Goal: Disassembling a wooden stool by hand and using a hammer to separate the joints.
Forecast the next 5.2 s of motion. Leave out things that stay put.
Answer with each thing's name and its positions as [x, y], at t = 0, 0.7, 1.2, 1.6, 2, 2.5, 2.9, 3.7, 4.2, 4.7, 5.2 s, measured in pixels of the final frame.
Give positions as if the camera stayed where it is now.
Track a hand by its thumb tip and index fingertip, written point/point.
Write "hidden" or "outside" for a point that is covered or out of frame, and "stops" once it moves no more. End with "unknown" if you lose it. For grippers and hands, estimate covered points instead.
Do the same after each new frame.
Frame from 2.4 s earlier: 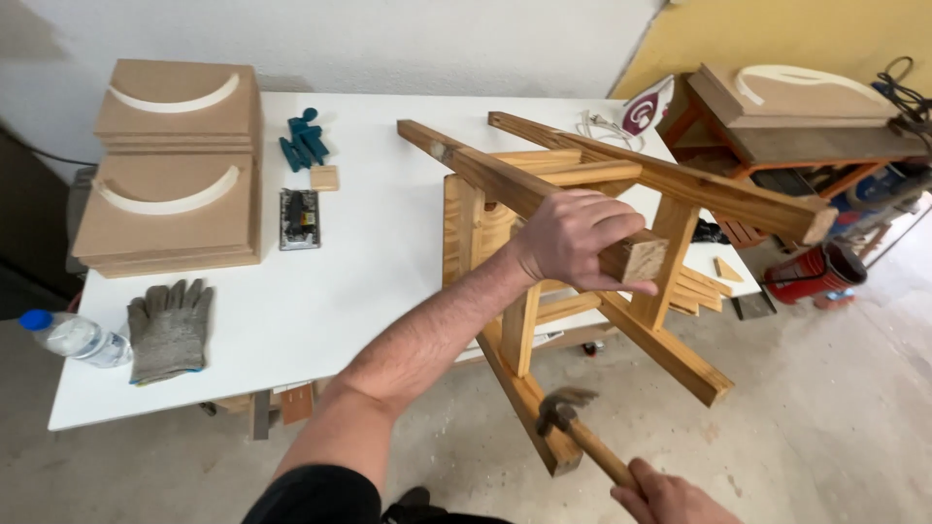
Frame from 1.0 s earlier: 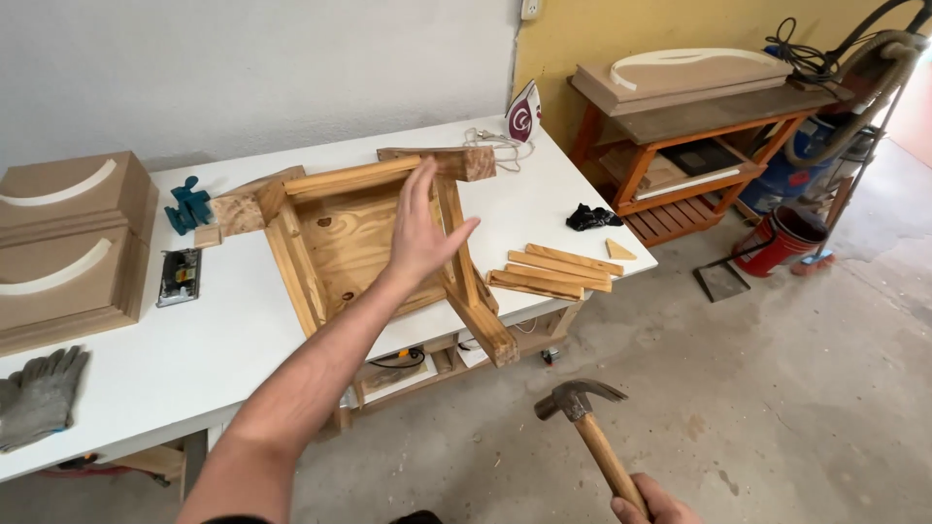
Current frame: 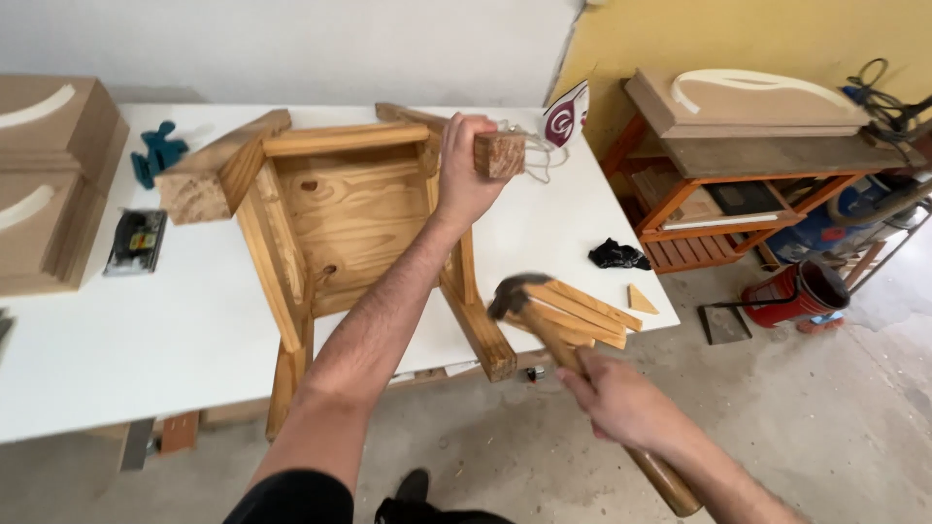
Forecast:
wooden stool: [364, 226] [358, 224] [370, 201] [374, 212] [372, 204] [371, 213] [373, 201] [372, 200] [375, 198] [371, 209] [371, 209]
claw hammer with wooden handle: [571, 364] [569, 301] [558, 326] [548, 328] [566, 338] [563, 340] [608, 281] [591, 323] [642, 341] [605, 320] [528, 338]
left hand: [517, 161]/[493, 135] [532, 160]/[512, 136] [550, 153]/[525, 120] [550, 154]/[530, 127] [548, 149]/[526, 121] [544, 141]/[524, 113] [546, 150]/[530, 122] [537, 148]/[520, 116] [520, 156]/[501, 102] [439, 224]/[417, 192] [257, 257]/[193, 226]
right hand: [559, 371]/[573, 391] [560, 337]/[574, 358] [569, 361]/[588, 374] [558, 360]/[584, 377] [570, 345]/[591, 354] [570, 357]/[595, 363] [600, 310]/[618, 340] [591, 341]/[599, 364] [640, 332]/[628, 343] [612, 334]/[603, 347] [543, 368]/[526, 372]

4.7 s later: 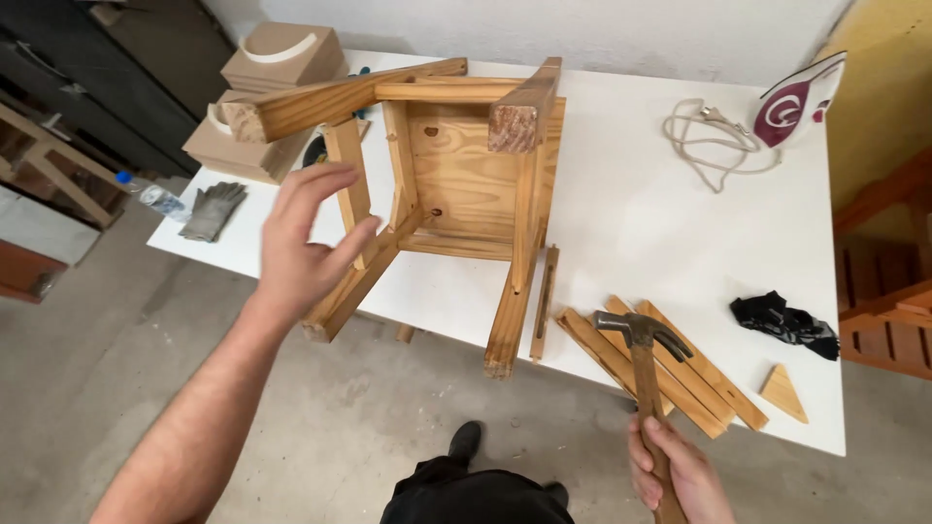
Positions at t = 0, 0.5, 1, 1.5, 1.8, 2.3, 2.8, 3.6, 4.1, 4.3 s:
wooden stool: [459, 182] [459, 182] [456, 184] [462, 190] [460, 190] [440, 183] [447, 183] [449, 171] stops
claw hammer with wooden handle: [650, 400] [504, 371] [358, 367] [300, 356] [290, 376] [311, 415] [562, 477] [639, 303] [599, 228] [591, 219]
left hand: [377, 216]/[355, 178] [252, 201]/[208, 164] [307, 134]/[259, 75] [317, 132]/[279, 81] [309, 117]/[272, 60] [284, 111]/[240, 64] [283, 134]/[195, 89] [524, 123]/[478, 73] [512, 137]/[469, 94] [515, 131]/[471, 95]
right hand: [649, 422]/[629, 431] [499, 410]/[488, 404] [346, 386]/[351, 405] [285, 367]/[293, 382] [277, 378]/[288, 395] [295, 429]/[300, 451] outside/[553, 487] [644, 334]/[651, 306] [611, 244]/[612, 237] [610, 228]/[593, 213]

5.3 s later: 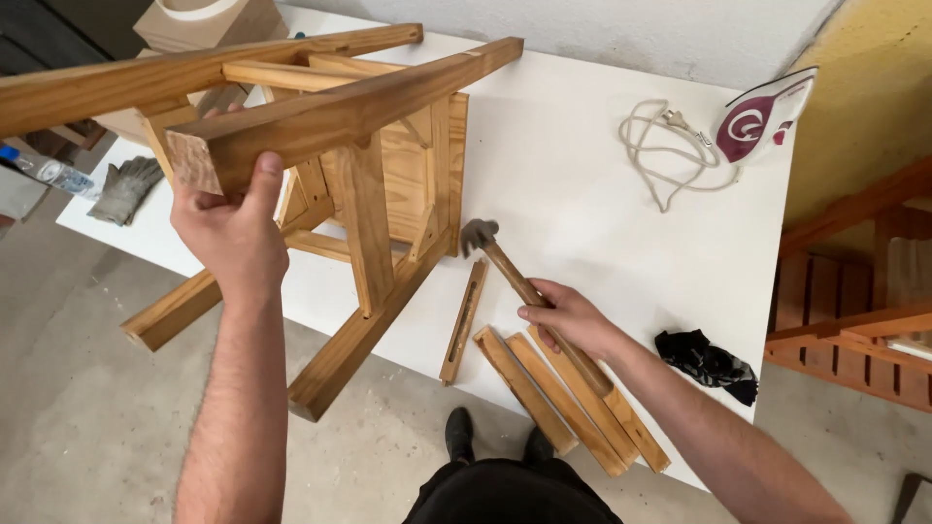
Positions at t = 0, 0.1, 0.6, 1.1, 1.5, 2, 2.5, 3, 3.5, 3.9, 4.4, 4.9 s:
wooden stool: [342, 182] [335, 184] [283, 189] [273, 181] [259, 167] [250, 173] [251, 173] [251, 168] [258, 178] [282, 187] [312, 185] [277, 219]
claw hammer with wooden handle: [529, 294] [526, 316] [431, 287] [416, 269] [411, 266] [405, 273] [410, 273] [422, 275] [417, 306] [562, 291] [581, 264] [571, 245]
left hand: [277, 149]/[214, 121] [257, 159]/[191, 131] [152, 171]/[141, 150] [139, 166]/[138, 143] [135, 166]/[146, 137] [126, 149]/[133, 124] [132, 150]/[128, 126] [119, 153]/[131, 127] [124, 160]/[138, 135] [167, 191]/[153, 162] [140, 290]/[76, 275] [192, 181]/[155, 175]
right hand: [521, 312]/[519, 285] [521, 330]/[511, 311] [428, 291]/[441, 317] [412, 276]/[429, 299] [407, 276]/[425, 297] [401, 278]/[419, 298] [407, 285]/[424, 304] [414, 288]/[429, 307] [415, 308]/[429, 324] [561, 309]/[571, 308] [582, 290]/[598, 277] [538, 224]/[493, 235]

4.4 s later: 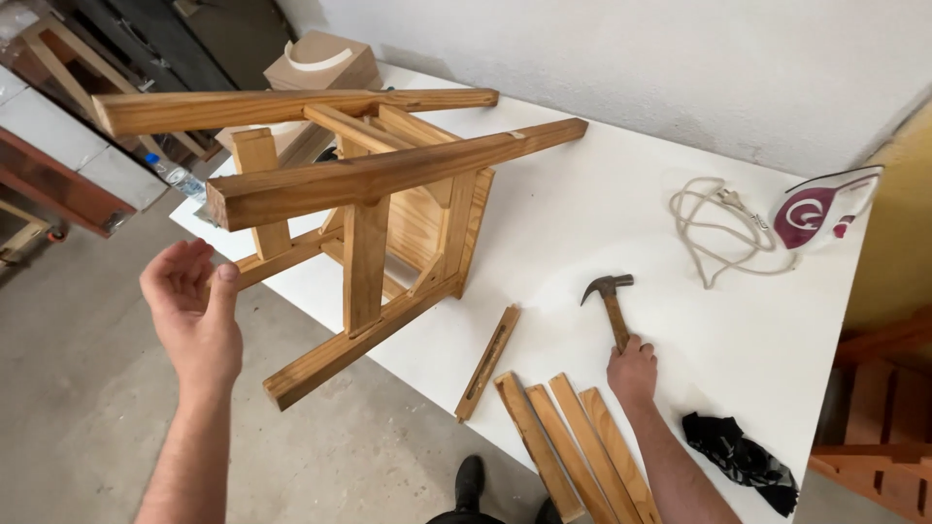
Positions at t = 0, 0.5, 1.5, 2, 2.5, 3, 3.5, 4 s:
wooden stool: [371, 207] [339, 230] [329, 225] [254, 262] [188, 246] [293, 225] [347, 208] [415, 193]
claw hammer with wooden handle: [617, 323] [606, 301] [606, 301] [606, 301] [606, 301] hidden hidden hidden
left hand: [223, 268]/[183, 249] [281, 190]/[255, 182] [222, 398]/[222, 371] unknown
right hand: [616, 350]/[633, 339] [569, 272]/[527, 277] [497, 111]/[478, 129] [308, 71]/[315, 82] outside outside outside/[55, 55] [64, 129]/[77, 94]

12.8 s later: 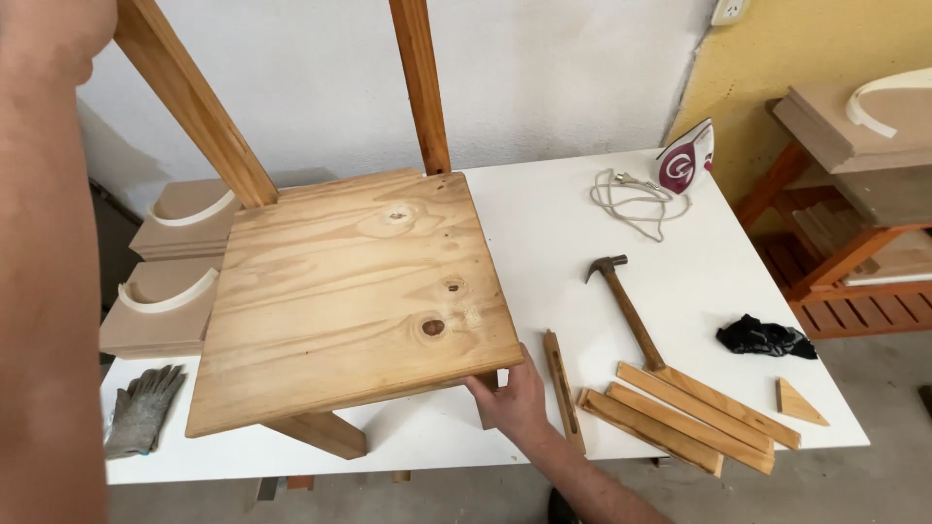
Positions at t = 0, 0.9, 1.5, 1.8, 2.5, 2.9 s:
wooden stool: [349, 291] [401, 257] [417, 250] [411, 243] [401, 228] [393, 250]
left hand: [137, 14]/outside [485, 381]/[487, 384] [508, 367]/[510, 356] [456, 352]/[464, 318] [378, 296]/[390, 262] [375, 340]/[366, 340]
right hand: [466, 382]/[497, 342] [444, 406]/[451, 381] [435, 409]/[452, 379] [418, 408]/[433, 376] [390, 371]/[405, 355] [404, 392]/[414, 370]

